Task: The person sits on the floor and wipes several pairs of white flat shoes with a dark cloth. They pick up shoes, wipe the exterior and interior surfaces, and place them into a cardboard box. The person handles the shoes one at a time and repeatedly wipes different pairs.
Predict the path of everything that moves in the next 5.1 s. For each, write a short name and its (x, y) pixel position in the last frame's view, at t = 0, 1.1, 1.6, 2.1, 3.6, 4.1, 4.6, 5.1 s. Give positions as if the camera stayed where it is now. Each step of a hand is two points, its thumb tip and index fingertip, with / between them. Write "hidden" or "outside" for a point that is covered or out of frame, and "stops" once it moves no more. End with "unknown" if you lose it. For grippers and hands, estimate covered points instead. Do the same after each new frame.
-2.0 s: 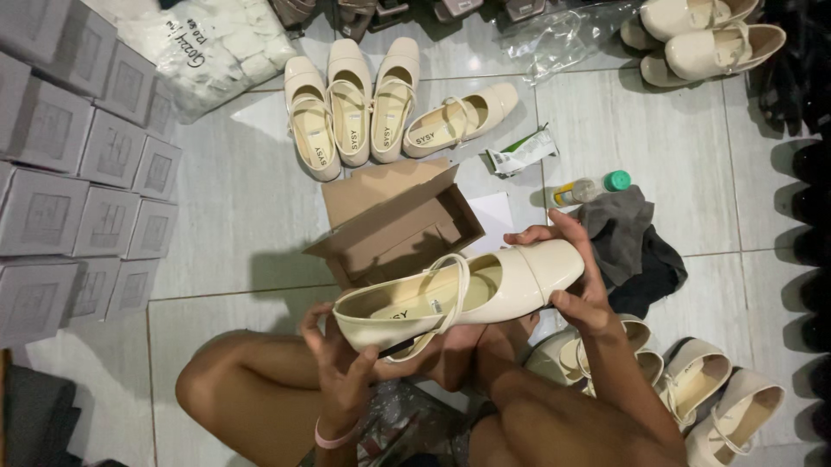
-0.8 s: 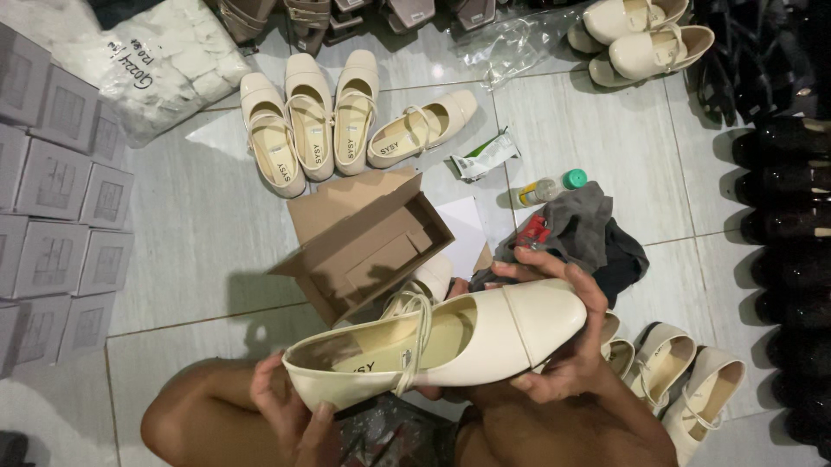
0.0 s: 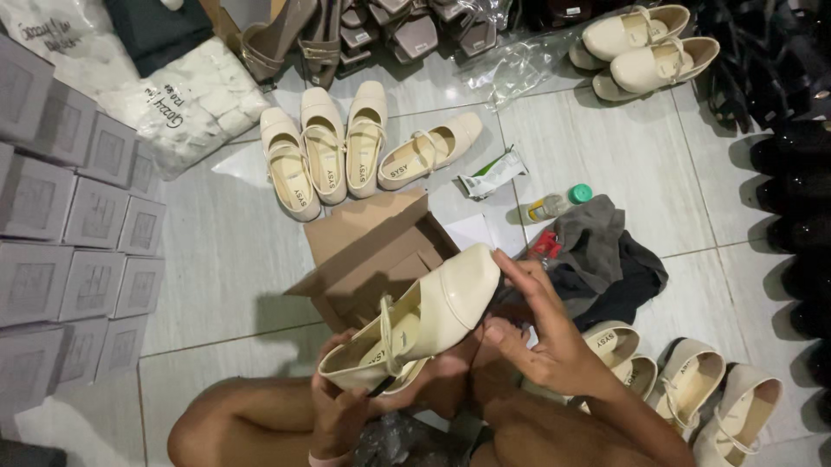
cream flat shoe with strap: (415, 318) (460, 324) (467, 323) (494, 317) (436, 307) (450, 348) (445, 339) (504, 299)
cream flat shoe with strap: (415, 294) (415, 294) (415, 294) (415, 294) (364, 353) (372, 373) (372, 396) (394, 399)
left hand: (362, 387)/(351, 334) (429, 405)/(438, 410) (420, 385)/(385, 349) (487, 393)/(458, 342) (414, 325)/(379, 255) (430, 375)/(433, 354) (375, 413)/(391, 378) (404, 414)/(404, 417)
right hand: (490, 330)/(496, 256) (556, 224)/(528, 241) (555, 293)/(509, 257) (519, 313)/(509, 259) (443, 329)/(422, 274) (454, 397)/(432, 312) (465, 367)/(441, 296) (536, 299)/(498, 248)

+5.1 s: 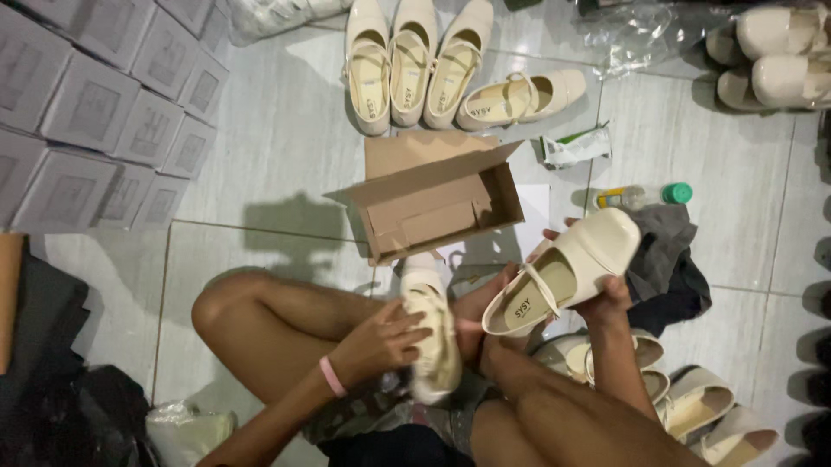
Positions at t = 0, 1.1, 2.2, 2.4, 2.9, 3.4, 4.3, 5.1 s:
cream flat shoe with strap: (565, 272) (540, 298) (475, 294) (476, 305) (471, 294) (440, 220) (443, 216) (441, 226)
cream flat shoe with strap: (430, 331) (463, 300) hidden hidden (472, 255) (442, 184) (447, 186) (446, 199)
cardboard shoe box: (435, 205) (435, 205) (435, 205) (435, 205) (435, 205) (435, 205) (452, 195) (449, 213)
left hand: (419, 347)/(418, 349) (454, 294)/(443, 239) (406, 261)/(403, 250) (413, 263)/(423, 252) (394, 328)/(390, 244) (382, 256)/(369, 185) (388, 249)/(380, 181) (379, 253)/(380, 195)
right hand: (606, 282)/(575, 219) (579, 363)/(585, 319) (522, 327)/(552, 283) (521, 345)/(531, 295) (547, 309)/(545, 224) (509, 223)/(501, 147) (504, 225)/(501, 155) (510, 216)/(505, 160)

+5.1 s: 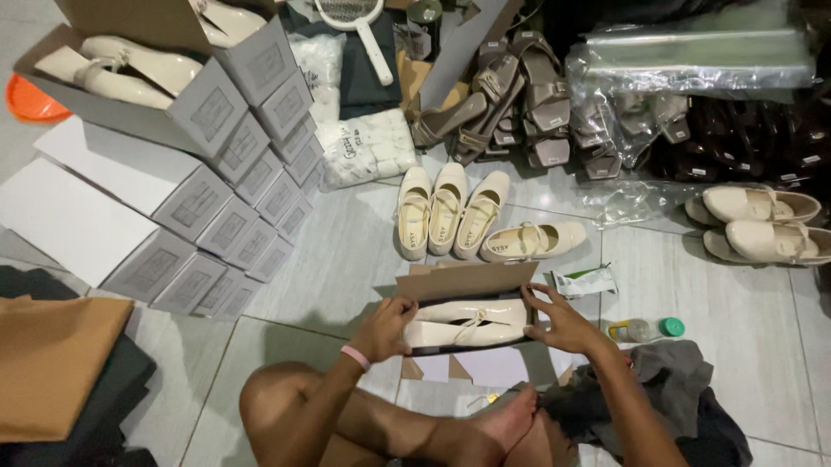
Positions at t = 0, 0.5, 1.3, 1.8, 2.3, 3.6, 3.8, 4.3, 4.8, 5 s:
cream flat shoe with strap: (465, 336) (474, 332) (434, 337) (40, 156) outside hidden hidden hidden hidden hidden
cream flat shoe with strap: (470, 313) (477, 309) (447, 308) (87, 133) (49, 131) hidden hidden hidden hidden hidden
cardboard shoe box: (469, 313) (476, 309) (427, 330) (23, 143) outside hidden hidden hidden hidden hidden
cardboard shoe box: (487, 367) (487, 367) (487, 367) (487, 367) (487, 367) (479, 328) (469, 333) (472, 330) (467, 319) (473, 319)
left hand: (410, 354)/(416, 304) (409, 332)/(415, 303) (406, 350)/(377, 328) (56, 171)/(14, 154) (109, 170)/(81, 165) (414, 347)/(403, 326) (407, 332)/(401, 308) (434, 344)/(440, 320) (423, 329)/(437, 326) (433, 330)/(429, 311)
right hand: (525, 333)/(521, 286) (529, 331)/(524, 289) (502, 308)/(513, 295) (237, 288)/(215, 240) (394, 353)/(385, 334) (514, 377)/(532, 361) (487, 361)/(508, 355) (517, 342)/(528, 331) (502, 346)/(507, 325) (527, 325)/(516, 320)

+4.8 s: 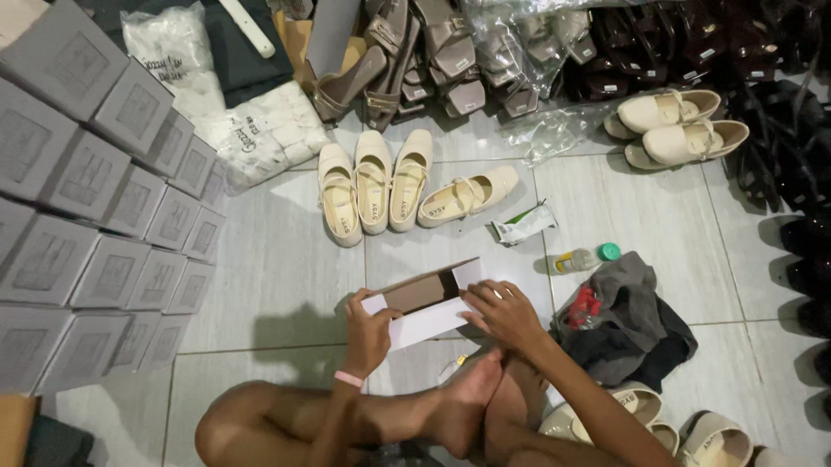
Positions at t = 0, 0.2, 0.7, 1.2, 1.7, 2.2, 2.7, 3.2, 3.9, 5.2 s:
cardboard shoe box: (426, 304) (431, 304) (438, 305) (418, 291) (457, 277) stops
black and grey cloth: (623, 324) (623, 324) (623, 324) (623, 324) (651, 321) (656, 327) (693, 333) (725, 362) (629, 367) (624, 357)
cream flat shoe with strap: (610, 410) (610, 410) (610, 410) (610, 410) (610, 410) (620, 417) (611, 432) (492, 325) (455, 307) (455, 307)
cream flat shoe with strap: (652, 438) (652, 438) (652, 438) (652, 438) (652, 438) outside outside (522, 364) (492, 344) (464, 357)
left hand: (386, 321)/(399, 314) (396, 320)/(386, 303) (412, 310)/(395, 304) (335, 293)/(344, 280) (498, 336)/(486, 316) (635, 465)/(648, 466) (632, 452)/(625, 451) (495, 364)/(495, 347) (539, 362)/(538, 320) (585, 326)/(589, 324)
right hand: (468, 314)/(467, 291) (486, 286)/(475, 284) (472, 289)/(478, 259) (485, 313)/(466, 293) (651, 332)/(679, 335) (656, 343)/(654, 330) (770, 360)/(779, 364) (791, 384)/(782, 372) (594, 387)/(579, 376) (636, 379)/(617, 351)

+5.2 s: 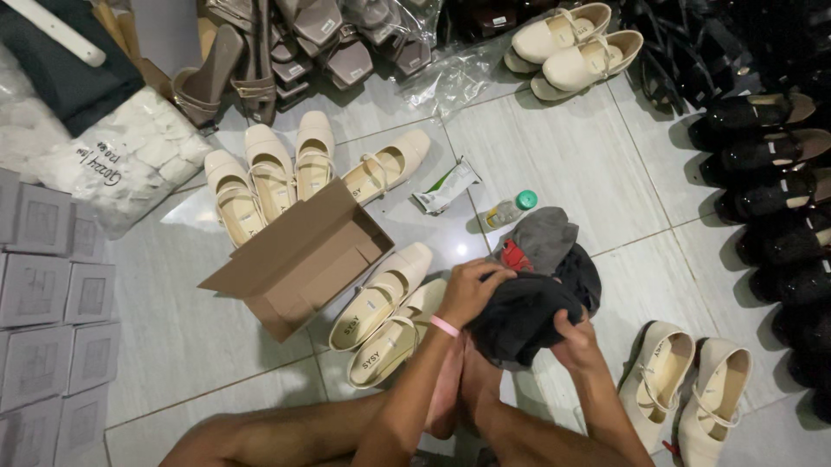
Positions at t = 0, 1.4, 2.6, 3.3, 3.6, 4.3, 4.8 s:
black and grey cloth: (532, 301) (523, 247) (528, 269) (525, 258) (515, 259) (517, 266) (520, 269)
cream flat shoe with strap: (396, 337) (404, 318) (381, 342) (405, 322) (418, 307) (440, 253) (439, 245)
small bottle with green cap: (509, 210) (447, 165) (473, 228) (529, 187) (547, 181) (514, 175) (514, 175)
left hand: (504, 275)/(508, 272) (376, 301)/(363, 282) (464, 250)/(468, 214) (395, 364)/(395, 349) (412, 335)/(413, 326) (435, 275)/(438, 269) (408, 270)/(445, 265)
right hand: (559, 313)/(541, 290) (456, 205)/(478, 186) (466, 243)/(483, 211) (567, 185)/(551, 186) (579, 180)/(564, 181) (503, 256)/(516, 255) (459, 318)/(470, 313)

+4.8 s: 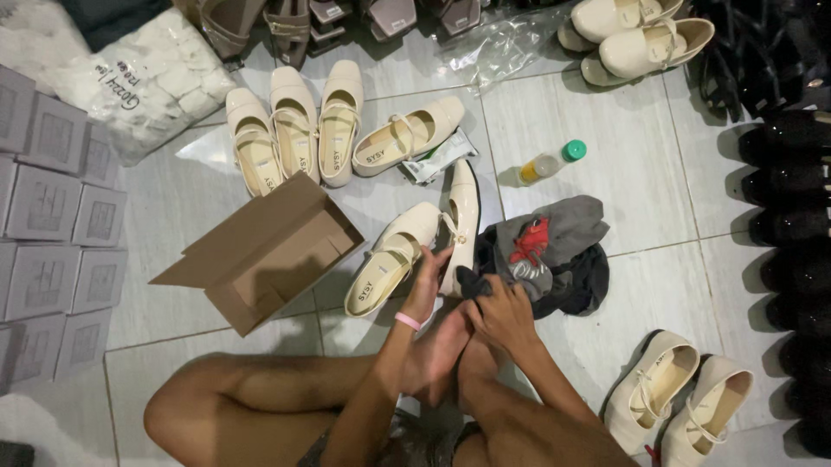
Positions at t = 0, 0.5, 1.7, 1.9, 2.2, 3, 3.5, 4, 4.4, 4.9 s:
black and grey cloth: (539, 263) (539, 261) (551, 272) (543, 265) (536, 260) (536, 261) (530, 259) (527, 258) stops
cream flat shoe with strap: (458, 227) (459, 230) (466, 241) (473, 241) (471, 254) (469, 293) (465, 300) (470, 301) (486, 308) (489, 302)
left hand: (423, 249)/(460, 248) (462, 261)/(461, 240) (478, 306)/(462, 221) (476, 319)/(467, 220) (462, 327)/(467, 230) (469, 315)/(450, 282) (442, 320)/(441, 278) (457, 332)/(444, 280) (480, 364)/(464, 301) (483, 363)/(467, 301)
right hand: (469, 304)/(480, 300) (492, 299)/(495, 294) (520, 295)/(531, 280) (503, 287)/(517, 275) (490, 289)/(514, 281) (497, 290)/(510, 292) (490, 272)/(502, 272) (493, 280)/(507, 288) (511, 287)/(528, 295) (515, 301)/(534, 304)

